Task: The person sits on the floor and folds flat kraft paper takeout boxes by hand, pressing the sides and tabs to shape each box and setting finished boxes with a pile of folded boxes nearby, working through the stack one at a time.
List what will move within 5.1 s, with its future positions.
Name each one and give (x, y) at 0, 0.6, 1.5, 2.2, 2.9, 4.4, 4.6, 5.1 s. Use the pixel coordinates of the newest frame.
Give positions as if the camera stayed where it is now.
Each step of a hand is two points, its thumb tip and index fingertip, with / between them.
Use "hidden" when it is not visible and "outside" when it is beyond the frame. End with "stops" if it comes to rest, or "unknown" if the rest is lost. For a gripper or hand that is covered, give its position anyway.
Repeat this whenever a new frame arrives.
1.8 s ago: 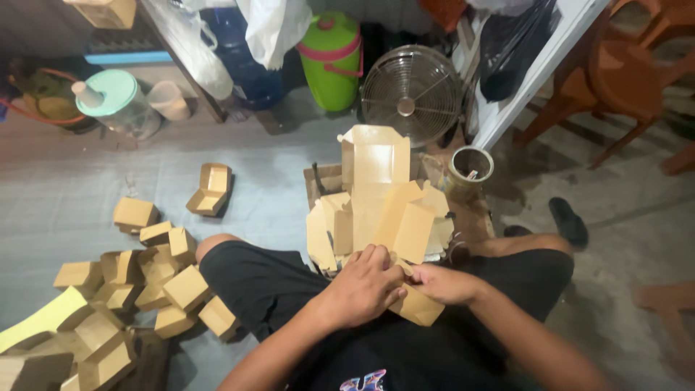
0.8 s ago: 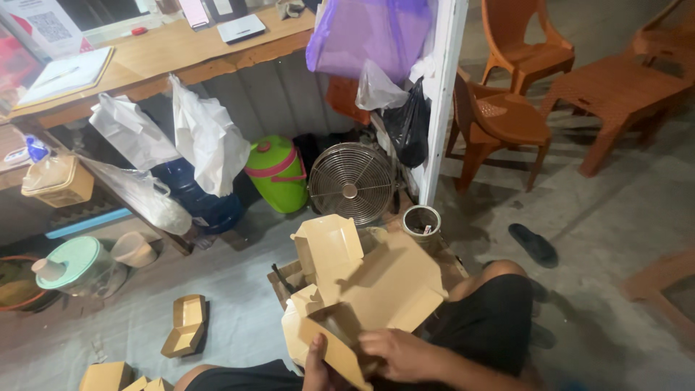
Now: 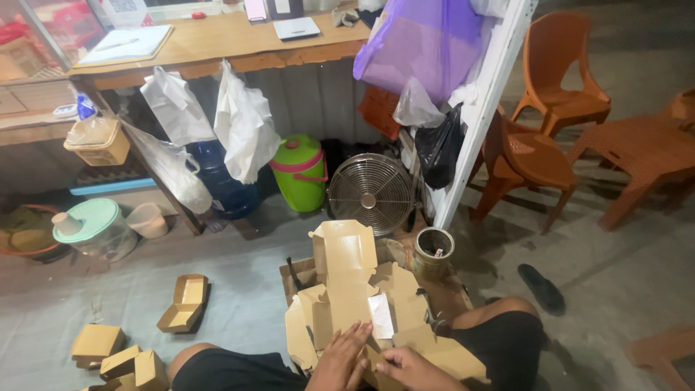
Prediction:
kraft paper takeout box: (426, 358) (411, 360) (408, 349) (399, 345) (389, 344) (368, 306) (373, 303) (378, 306)
left hand: (375, 360)/(376, 319) (375, 375)/(370, 341) (368, 378)/(366, 366) (368, 374)/(365, 363) (359, 372)/(358, 363) (370, 352)/(363, 342) (362, 339)/(351, 335) (360, 333)/(351, 332)
right hand: (366, 365)/(366, 369) (365, 378)/(371, 376) (363, 376)/(368, 378) (366, 377)/(368, 374) (368, 371)/(361, 361) (382, 318)/(376, 310) (378, 336)/(371, 326) (379, 340)/(373, 325)

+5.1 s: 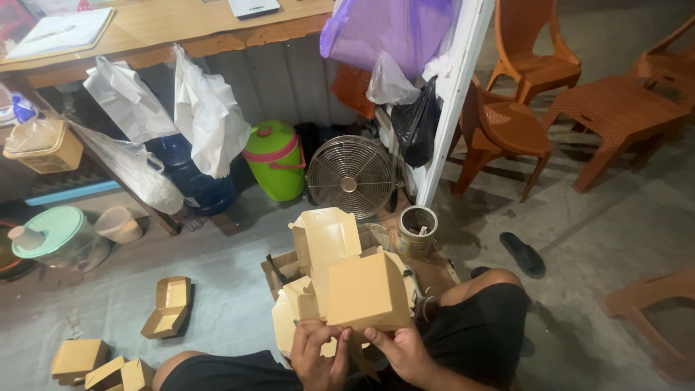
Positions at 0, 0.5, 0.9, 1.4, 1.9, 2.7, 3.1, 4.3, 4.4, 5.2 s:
kraft paper takeout box: (366, 295) (361, 301) (350, 312) (348, 312) (371, 304) (337, 298) (338, 306) (343, 310) (343, 311) (331, 306)
left hand: (349, 327)/(338, 328) (346, 342)/(339, 336) (345, 358)/(313, 298) (343, 348)/(316, 292) (318, 340)/(325, 281) (310, 304)/(305, 289) (311, 311)/(309, 292) (309, 304)/(310, 285) (308, 305)/(311, 288) (303, 312)/(299, 287)
right hand: (369, 332)/(363, 316) (369, 335)/(361, 322) (368, 345)/(355, 328) (358, 348)/(347, 317) (349, 339)/(344, 314) (368, 306)/(358, 297) (372, 316)/(355, 298) (379, 313)/(359, 302) (375, 316)/(357, 303) (362, 310)/(352, 301)

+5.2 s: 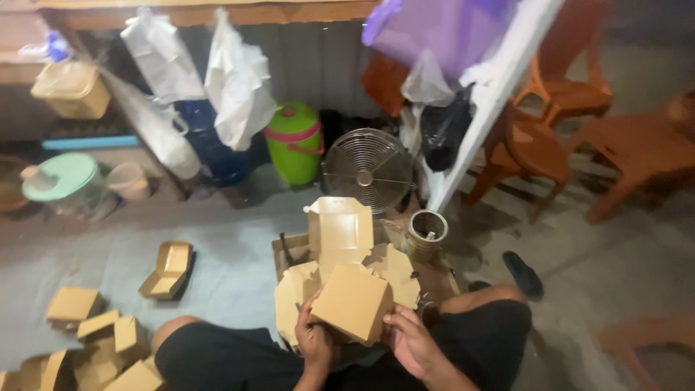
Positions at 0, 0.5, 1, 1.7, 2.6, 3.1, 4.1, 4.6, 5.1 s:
kraft paper takeout box: (352, 304) (360, 305) (364, 312) (353, 303) (366, 306) (367, 288) (395, 267) (402, 273) (404, 282)
left hand: (322, 306)/(321, 278) (333, 302)/(330, 283) (337, 312)/(340, 294) (328, 306)/(321, 286) (335, 307)/(334, 283) (336, 291)/(340, 279) (360, 306)/(349, 303) stops
right hand: (384, 314)/(373, 302) (395, 305)/(384, 297) (394, 312)/(388, 310) (407, 297)/(394, 301) (403, 303)/(390, 295) (354, 365)/(353, 312) (379, 302)/(374, 295) stops

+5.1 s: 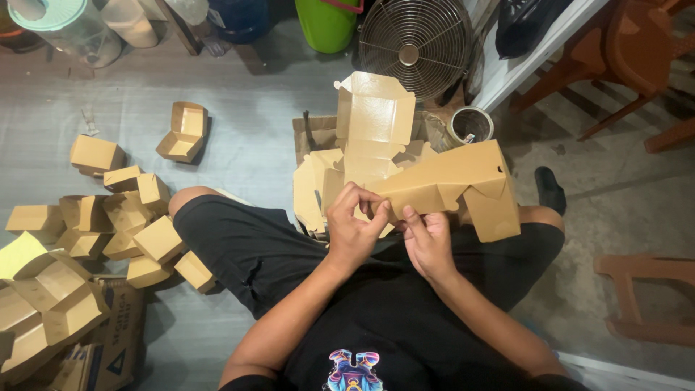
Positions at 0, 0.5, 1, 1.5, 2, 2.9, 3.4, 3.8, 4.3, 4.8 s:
kraft paper takeout box: (447, 190) (447, 178) (449, 189) (418, 169) (431, 179) (396, 229) (397, 226) (412, 247) stops
left hand: (386, 203)/(376, 201) (395, 210)/(389, 207) (392, 206)/(381, 193) (391, 209)/(392, 177) (405, 221)/(399, 187) (386, 245)/(381, 218) (383, 247)/(370, 226) (387, 275)/(402, 261) (389, 275)/(400, 264) (388, 279)/(397, 270)
right hand: (409, 208)/(402, 198) (413, 207)/(409, 201) (414, 212)/(407, 201) (408, 213)/(397, 199) (414, 211)/(401, 194) (402, 252)/(392, 250) (403, 249)/(394, 246) (402, 253)/(390, 256) stops

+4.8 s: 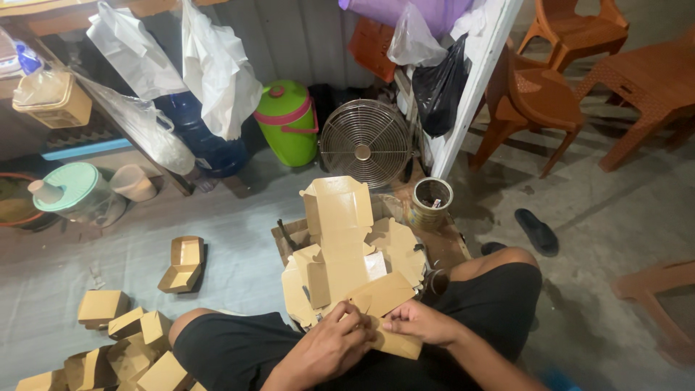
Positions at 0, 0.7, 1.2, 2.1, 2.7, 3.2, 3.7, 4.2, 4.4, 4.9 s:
kraft paper takeout box: (387, 312) (386, 314) (390, 313) (387, 319) (388, 320) (388, 309) (372, 290) (367, 302) (372, 293) (384, 321)
left hand: (367, 349)/(373, 338) (369, 347)/(371, 337) (375, 346)/(377, 334) (378, 350)/(368, 321) (381, 344)/(370, 322) (374, 324)/(358, 286) (373, 350)/(346, 266) (347, 300)/(334, 266) (331, 291)/(322, 271) (353, 322)/(356, 287)
right hand: (380, 324)/(371, 330) (378, 326)/(367, 331) (378, 322)/(370, 326) (378, 333)/(368, 339) (374, 340)/(361, 333) (375, 321)/(363, 315) (384, 284)/(372, 261) (372, 291)/(378, 270) (371, 321)/(371, 284) (374, 314)/(368, 318)

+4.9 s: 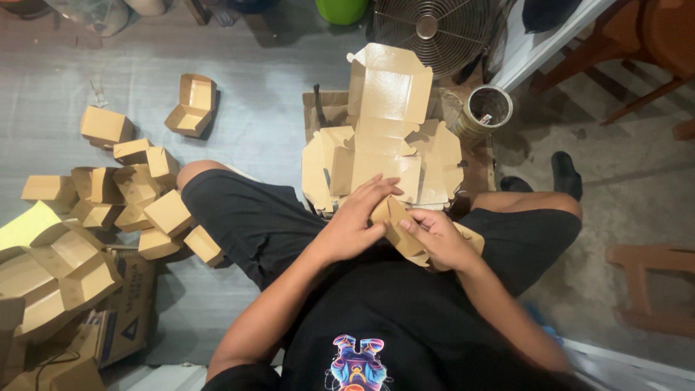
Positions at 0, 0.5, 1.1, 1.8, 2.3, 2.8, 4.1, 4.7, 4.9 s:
kraft paper takeout box: (415, 234) (416, 236) (416, 236) (427, 241) (426, 242) (427, 239) (427, 174) (436, 178) (435, 179)
left hand: (385, 226)/(399, 191) (387, 225)/(394, 199) (392, 216)/(387, 197) (409, 228)/(400, 221) (403, 230)/(402, 222) (401, 244)/(397, 221) (401, 204)/(394, 201) stops
right hand: (404, 222)/(394, 223) (403, 224)/(401, 228) (403, 224)/(397, 224) (398, 232)/(393, 232) (397, 238)/(392, 232) (398, 239)/(400, 235) (420, 204)/(416, 191) (419, 205)/(412, 194) (415, 205)/(408, 196)

